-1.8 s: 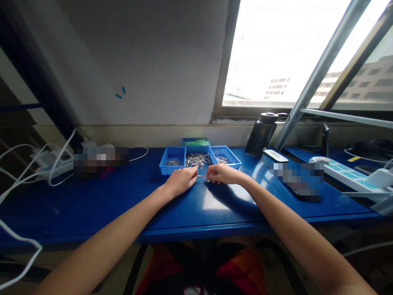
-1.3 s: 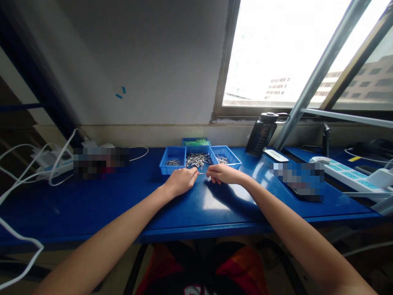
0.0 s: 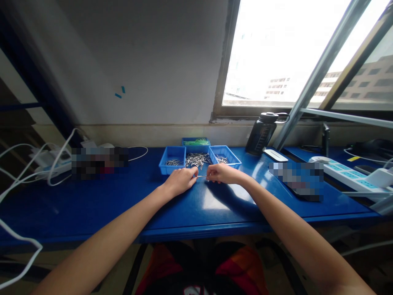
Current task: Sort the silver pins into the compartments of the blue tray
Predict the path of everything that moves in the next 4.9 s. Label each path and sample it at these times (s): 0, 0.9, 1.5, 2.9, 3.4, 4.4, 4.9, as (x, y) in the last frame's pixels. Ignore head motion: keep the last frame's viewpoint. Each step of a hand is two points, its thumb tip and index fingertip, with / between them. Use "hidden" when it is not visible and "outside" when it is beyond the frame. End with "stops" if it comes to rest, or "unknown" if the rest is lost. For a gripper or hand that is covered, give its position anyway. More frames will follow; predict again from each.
silver pin: (201, 176) (202, 174) (202, 177) (219, 155) hidden hidden hidden
right hand: (207, 180)/(209, 180) (208, 174)/(208, 180) (209, 180)/(208, 180) (221, 154)/(222, 155) (220, 156)/(220, 155) (202, 176)/(198, 170) (202, 177)/(200, 171)

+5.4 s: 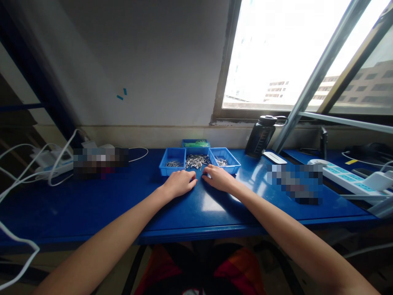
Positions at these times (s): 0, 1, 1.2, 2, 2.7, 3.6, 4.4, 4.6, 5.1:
left hand: (198, 181)/(194, 182) (197, 181)/(194, 180) (197, 181)/(194, 181) (199, 176)/(197, 176) (199, 182)/(198, 181) (198, 180)/(195, 182) (199, 176)/(197, 177) (200, 178)/(201, 176) (200, 179)/(201, 178)

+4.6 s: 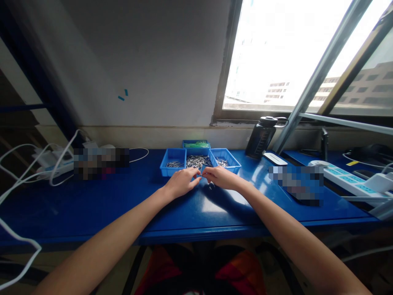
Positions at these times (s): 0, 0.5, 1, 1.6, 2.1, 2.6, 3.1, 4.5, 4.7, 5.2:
left hand: (201, 179)/(201, 177) (201, 180)/(202, 179) (200, 179)/(198, 180) (200, 179)/(199, 180) (202, 180)/(204, 179) (202, 183)/(200, 183) (201, 182)/(198, 183) (198, 177)/(193, 183) (197, 177)/(193, 183) (197, 178)/(198, 180)

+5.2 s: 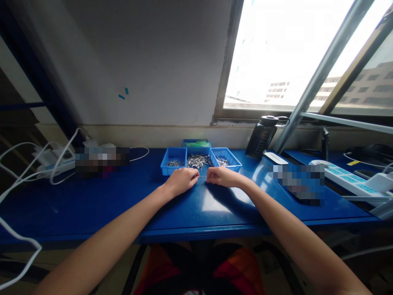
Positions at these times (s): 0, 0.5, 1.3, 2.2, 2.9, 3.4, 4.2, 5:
silver pin: (203, 176) (203, 177) (202, 174) (202, 172) (210, 165) (221, 158) hidden hidden
right hand: (207, 182)/(209, 181) (209, 180)/(209, 179) (209, 174)/(207, 175) (208, 175)/(206, 175) (213, 165)/(210, 165) (224, 159)/(224, 157) (203, 176)/(201, 171) (201, 176)/(199, 166)

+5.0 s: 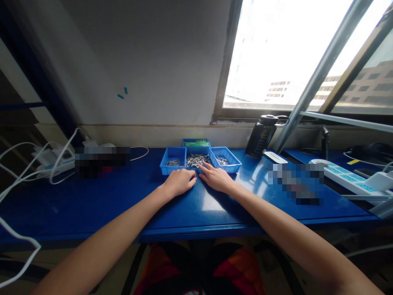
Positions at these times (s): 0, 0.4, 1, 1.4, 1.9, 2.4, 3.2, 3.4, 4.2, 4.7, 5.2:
left hand: (197, 179)/(194, 180) (197, 179)/(194, 179) (197, 180)/(196, 173) (197, 183)/(198, 183) (197, 176)/(195, 176) (199, 174)/(200, 174) (200, 179)/(198, 180) (198, 178)/(196, 180) (200, 176)/(202, 176) (200, 180)/(200, 178) (199, 178)/(198, 179)
right hand: (200, 175)/(198, 165) (201, 175)/(202, 174) (209, 178)/(203, 173) (208, 182)/(201, 178) (206, 176)/(204, 177) (203, 175)/(200, 177) (203, 177)/(202, 180) (206, 172)/(204, 176) (201, 177)/(202, 179) stops

